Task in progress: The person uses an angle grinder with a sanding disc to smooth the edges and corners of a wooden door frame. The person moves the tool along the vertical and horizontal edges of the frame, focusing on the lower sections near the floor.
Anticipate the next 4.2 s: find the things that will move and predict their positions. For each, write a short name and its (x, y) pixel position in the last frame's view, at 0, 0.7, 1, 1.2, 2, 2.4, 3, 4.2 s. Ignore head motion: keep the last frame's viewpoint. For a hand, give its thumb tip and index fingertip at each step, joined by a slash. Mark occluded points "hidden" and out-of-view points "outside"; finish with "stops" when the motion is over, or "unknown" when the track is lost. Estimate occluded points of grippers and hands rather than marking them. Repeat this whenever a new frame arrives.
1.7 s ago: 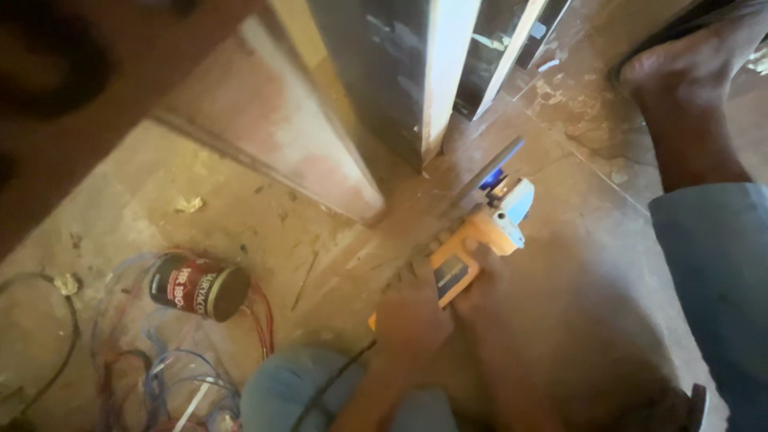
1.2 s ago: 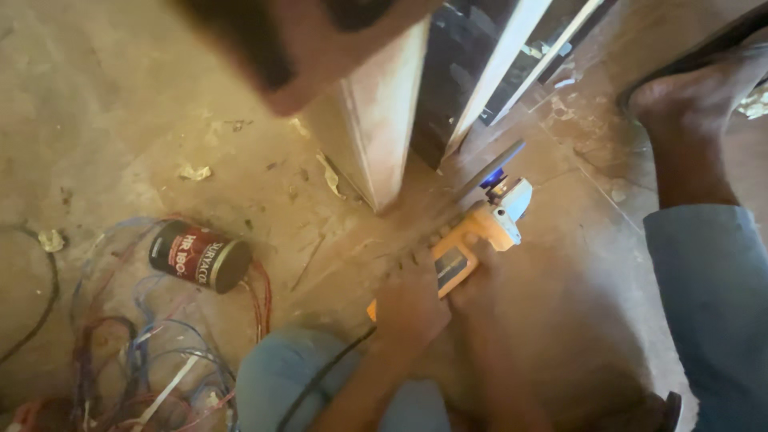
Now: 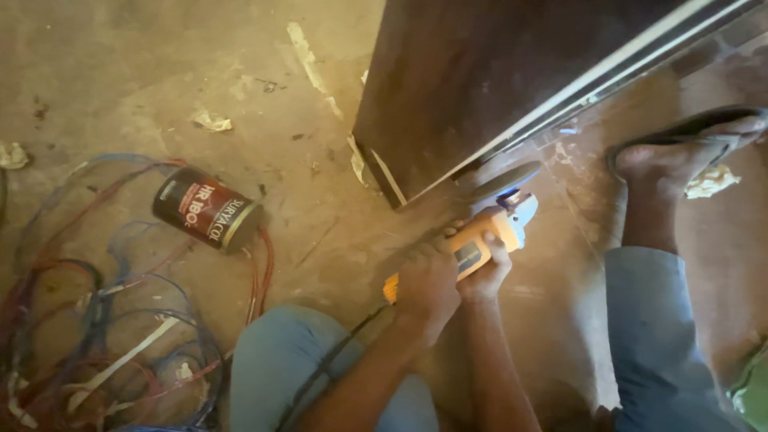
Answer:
orange angle grinder with sanding disc: (476, 239) (474, 232) (473, 230) (474, 231) (475, 229) (474, 227) (476, 225) (484, 221)
left hand: (444, 280)/(439, 246) (447, 255)/(436, 244) (446, 250)/(435, 243) (448, 253)/(437, 244) (451, 249)/(441, 243) (451, 250)/(433, 235) (456, 248)/(439, 236) (464, 242)/(445, 229)
right hand: (490, 237)/(482, 214) (494, 231)/(477, 212) (492, 227)/(477, 209) (493, 227)/(474, 206) (492, 225)/(478, 206) (494, 224)/(477, 204) (497, 221)/(479, 200) (508, 219)/(491, 198)

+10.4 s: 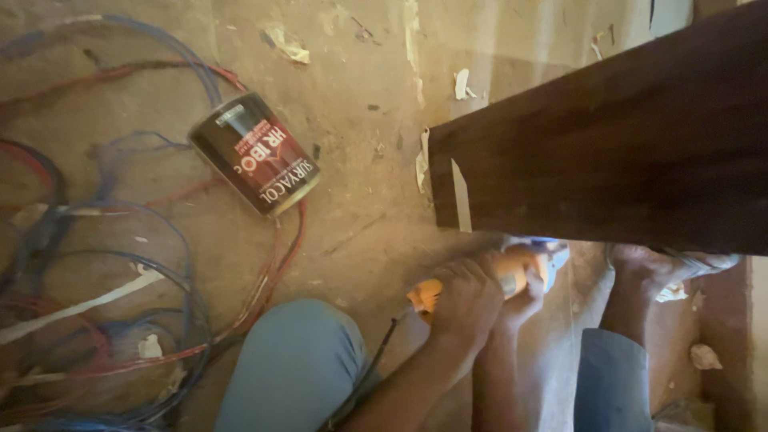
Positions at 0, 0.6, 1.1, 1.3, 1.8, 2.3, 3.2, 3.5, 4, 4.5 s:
right hand: (533, 275)/(513, 249) (536, 274)/(515, 249) (534, 269)/(514, 247) (534, 268)/(511, 248) (533, 267)/(513, 247) (530, 268)/(510, 247) (532, 265)/(506, 247) (532, 278)/(511, 257) (526, 274)/(497, 254) (526, 269)/(501, 252)

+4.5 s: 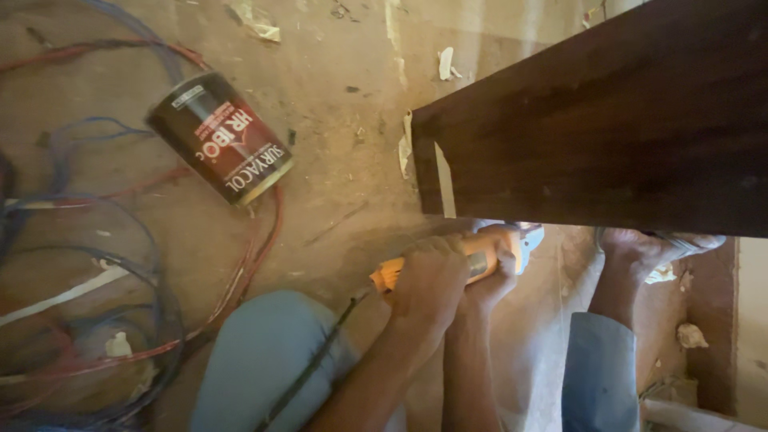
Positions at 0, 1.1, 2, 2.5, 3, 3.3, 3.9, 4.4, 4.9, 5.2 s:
orange angle grinder with sanding disc: (473, 251) (473, 250) (475, 250) (481, 264) (478, 257) (478, 254) (475, 250) (472, 248) (473, 247) (476, 244)
left hand: (448, 264)/(442, 250) (445, 265)/(439, 251) (450, 259)/(445, 249) (460, 281)/(449, 261) (455, 269)/(443, 256) (455, 264)/(443, 248) (453, 257)/(443, 249) stops
right hand: (506, 250)/(480, 234) (506, 248)/(485, 233) (508, 250)/(485, 230) (512, 269)/(493, 244) (508, 259)/(491, 236) (508, 259)/(490, 234) (507, 253)/(484, 230) (502, 251)/(480, 227) stops

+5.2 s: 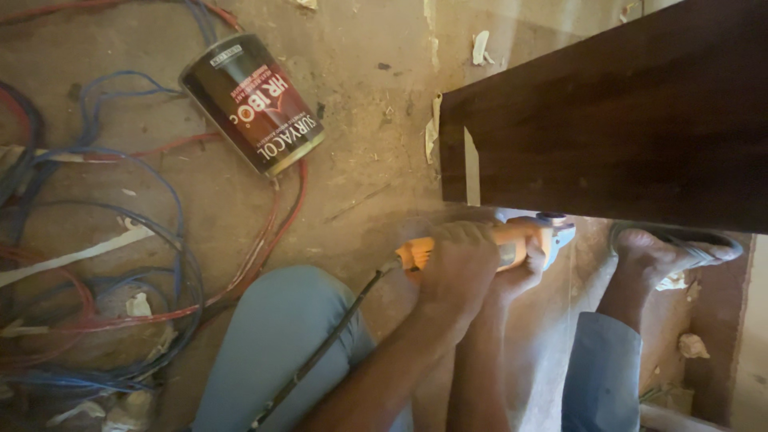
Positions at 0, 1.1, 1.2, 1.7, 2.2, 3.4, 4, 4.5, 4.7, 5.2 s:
right hand: (531, 251)/(503, 224) (545, 246)/(523, 219) (542, 250)/(519, 223) (538, 251)/(511, 223) (531, 241)/(503, 220) (546, 244)/(513, 217) (539, 246)/(509, 221) (535, 240)/(502, 217) (532, 238)/(506, 211) (528, 234)/(504, 207)

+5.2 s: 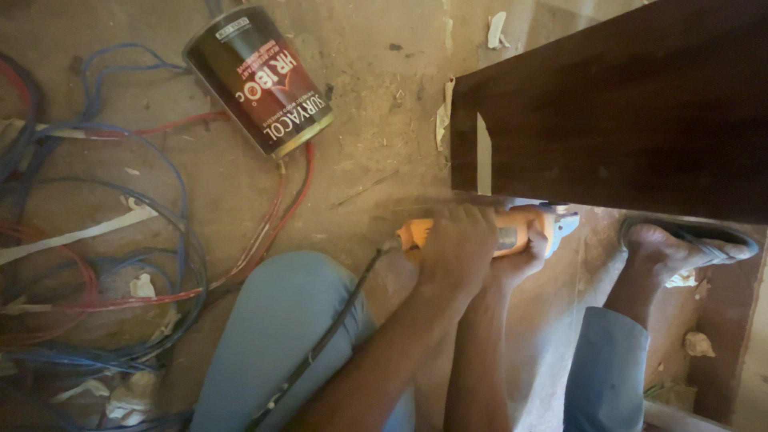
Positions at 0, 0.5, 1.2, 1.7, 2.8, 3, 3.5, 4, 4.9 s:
orange angle grinder with sanding disc: (502, 229) (503, 230) (509, 232) (510, 233) (604, 336) (612, 346) (566, 336) (562, 317) (567, 275)
left hand: (478, 234)/(468, 221) (478, 235)/(472, 224) (482, 242)/(476, 225) (482, 242)/(477, 224) (592, 392)/(565, 342) (616, 406)/(587, 357) (531, 384)/(529, 320) (518, 366)/(514, 319) (517, 324)/(508, 282)
right hand: (533, 232)/(509, 205) (539, 232)/(514, 208) (546, 233)/(520, 210) (540, 230)/(519, 209) (618, 348)/(587, 307) (618, 356)/(589, 314) (587, 343)/(563, 309) (585, 318)/(560, 290) (597, 277)/(567, 255)

